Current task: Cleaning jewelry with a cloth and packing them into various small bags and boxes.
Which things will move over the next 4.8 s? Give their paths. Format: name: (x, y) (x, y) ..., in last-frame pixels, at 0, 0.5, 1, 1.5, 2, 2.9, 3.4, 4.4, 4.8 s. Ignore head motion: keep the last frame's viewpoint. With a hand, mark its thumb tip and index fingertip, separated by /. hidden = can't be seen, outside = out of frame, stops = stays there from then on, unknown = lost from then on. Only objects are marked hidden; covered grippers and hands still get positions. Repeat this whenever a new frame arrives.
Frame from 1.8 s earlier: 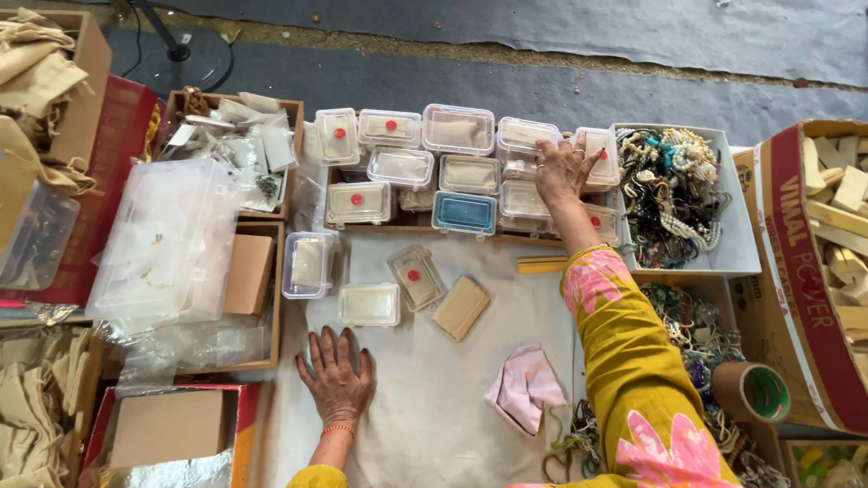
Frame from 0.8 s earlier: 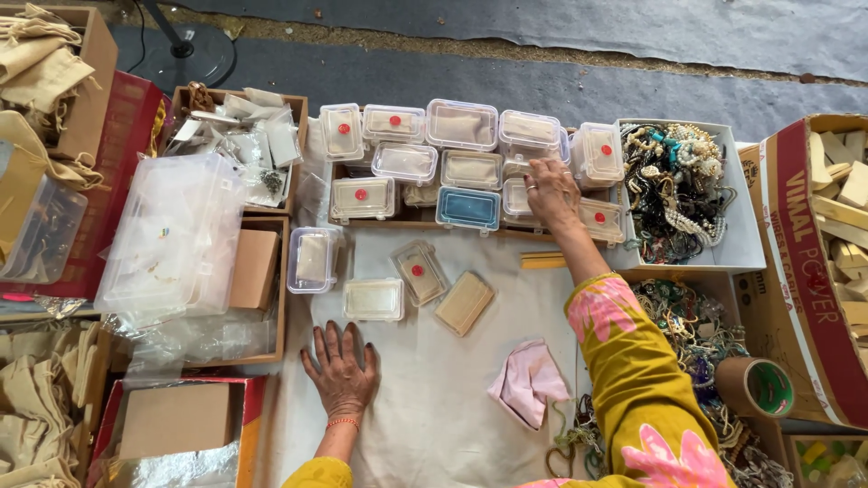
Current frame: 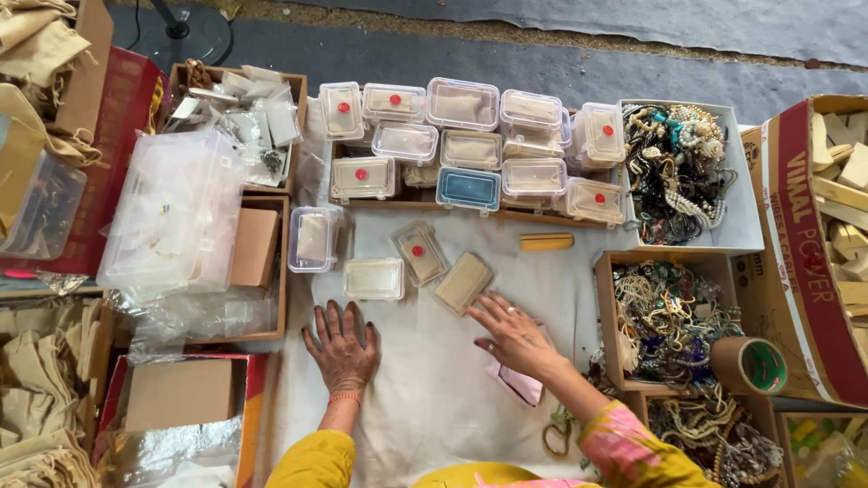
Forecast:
beige plastic box: (464, 282) (458, 296) (463, 159) (474, 143) stops
clear box with cream contents: (374, 279) (374, 279) (374, 279) (374, 279) (448, 225) (548, 169) stops
clear box with red sticker: (420, 253) (420, 253) (420, 253) (420, 253) (420, 253) (421, 252) (584, 199) (545, 123) (549, 129)
right hand: (478, 343)/(468, 308) (470, 318)/(450, 278) (465, 188)/(465, 134) (373, 268)/(378, 228) (463, 252)/(459, 209) (411, 289)/(428, 236) (579, 236)/(601, 182) (553, 136)/(553, 116) (488, 171)/(486, 162)

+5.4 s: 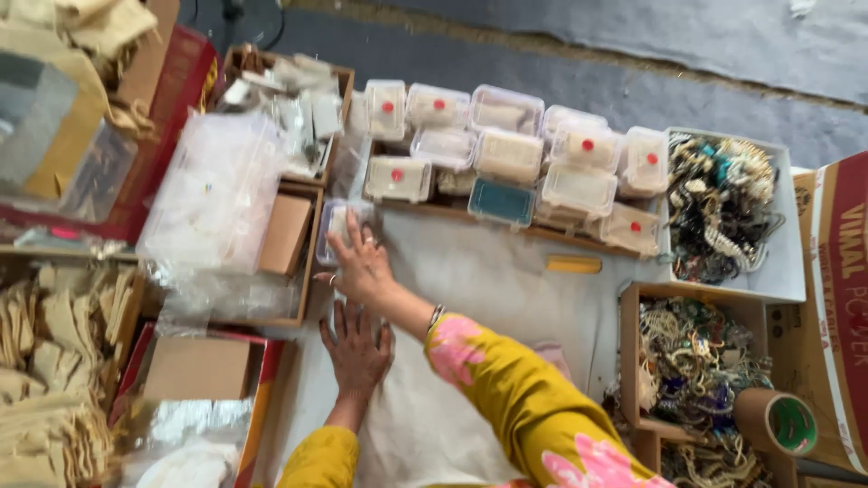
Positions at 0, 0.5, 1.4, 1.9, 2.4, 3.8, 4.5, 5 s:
clear box with purple rim: (339, 230) (383, 252) (420, 95) (423, 107) stops
clear box with white contents: hidden (343, 233) (343, 233) (341, 242) (407, 285) (498, 108) stops
pink cloth: (552, 361) (552, 361) (552, 361) (552, 361) (552, 361) (552, 361) (539, 374) (534, 384)
right hand: (319, 282)/(326, 230) (394, 290)/(374, 249) (425, 124)/(420, 78) (354, 242)/(325, 222) (417, 312)/(406, 263) (442, 309)/(440, 296) (504, 391)/(525, 357) (504, 390)/(520, 359)

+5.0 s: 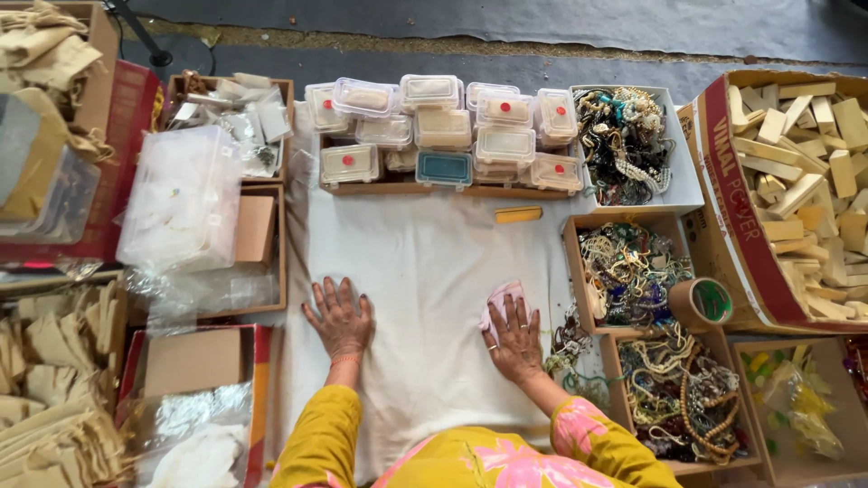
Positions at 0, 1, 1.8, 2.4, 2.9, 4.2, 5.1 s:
pink cloth: (505, 306) (482, 352) (479, 349) (488, 343) (488, 343) (484, 339) (498, 336)
brown and white beaded necklace: (570, 333) (570, 333) (570, 333) (571, 320) (570, 329) (422, 328) (408, 332)
left hand: (362, 299)/(344, 280) (374, 356)/(359, 328) (370, 352)/(356, 325) (386, 372)/(367, 348) (390, 378)/(371, 356) (388, 363)/(388, 330) (368, 349)/(366, 369)
right hand: (484, 333)/(492, 302) (471, 382)/(469, 351) (473, 380)/(470, 355) (555, 351)/(552, 335) (569, 344)/(567, 334) (482, 369)/(477, 350) (445, 331)/(435, 315)

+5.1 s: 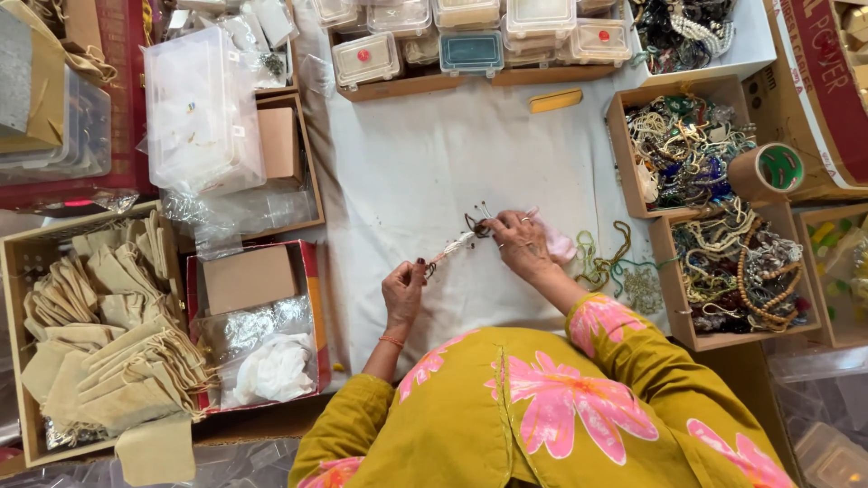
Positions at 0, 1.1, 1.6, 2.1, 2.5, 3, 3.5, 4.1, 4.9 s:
pink cloth: (552, 240) (535, 223) (493, 197) (453, 219) (542, 176) (458, 222) (491, 194) (571, 174) (558, 174)
brown and white beaded necklace: (458, 243) (495, 204) (475, 222) (509, 203) (495, 215) (509, 207) (519, 213) (497, 223) (501, 224)
left hand: (421, 260)/(421, 280) (443, 260)/(439, 236) (440, 257)/(434, 253) (440, 254)/(432, 245) (440, 258)/(434, 254) stops
right hand: (497, 238)/(486, 224) (530, 240)/(523, 227) (507, 223)/(478, 204) (473, 243)/(451, 223) (568, 200)/(551, 180) (492, 243)/(459, 226) (502, 222)/(491, 204) (582, 200)/(573, 184) (568, 206)/(552, 180)

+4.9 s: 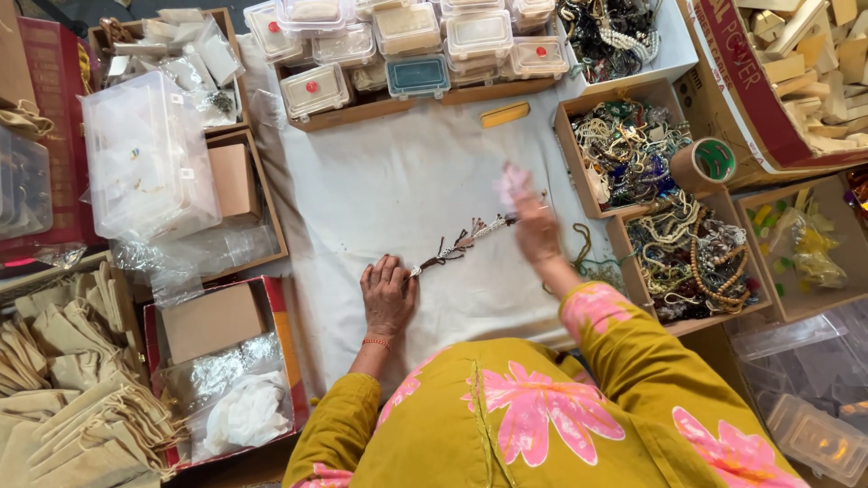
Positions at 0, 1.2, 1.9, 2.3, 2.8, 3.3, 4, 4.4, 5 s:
pink cloth: (515, 187) (550, 276) (550, 276) (567, 242) (437, 256) (501, 197) (488, 204) (429, 254) (530, 238)
brown and white beaded necklace: (468, 239) (475, 236) (470, 218) (470, 215) (476, 214) (461, 235) (460, 240) (488, 219) (465, 240)
left hand: (413, 278)/(406, 272) (410, 274)/(405, 271) (404, 270)/(397, 262) (421, 275)/(418, 256) (407, 284)/(400, 277) stops
right hand: (531, 214)/(513, 191) (539, 221)/(539, 205) (552, 199)/(555, 190) (555, 270)/(548, 247) (443, 271)/(437, 264) (521, 211)/(503, 187) (521, 224)/(504, 204) (448, 268)/(429, 263) (557, 223)/(544, 219)

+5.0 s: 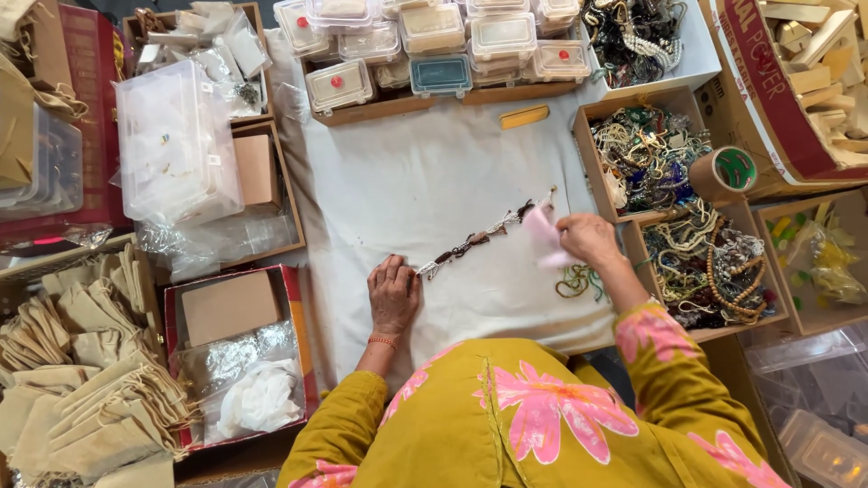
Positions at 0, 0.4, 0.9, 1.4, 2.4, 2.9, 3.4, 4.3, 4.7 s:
pink cloth: (547, 236) (510, 247) (520, 227) (488, 229) (540, 197) (442, 244) (471, 215) (430, 254) (525, 219)
brown and white beaded necklace: (477, 239) (479, 236) (478, 238) (467, 241) (481, 240) (496, 229) (476, 247) (491, 237) (478, 246)
left hand: (416, 276)/(411, 272) (415, 274)/(410, 271) (428, 283)/(429, 260) (420, 277)/(420, 268) stops
right hand: (571, 225)/(557, 221) (495, 260)/(501, 234) (517, 238)/(512, 219) (508, 240)/(473, 221) (562, 219)/(544, 194) (476, 255)/(445, 242) (501, 231)/(480, 214) (467, 265)/(441, 254) (552, 230)/(526, 214)

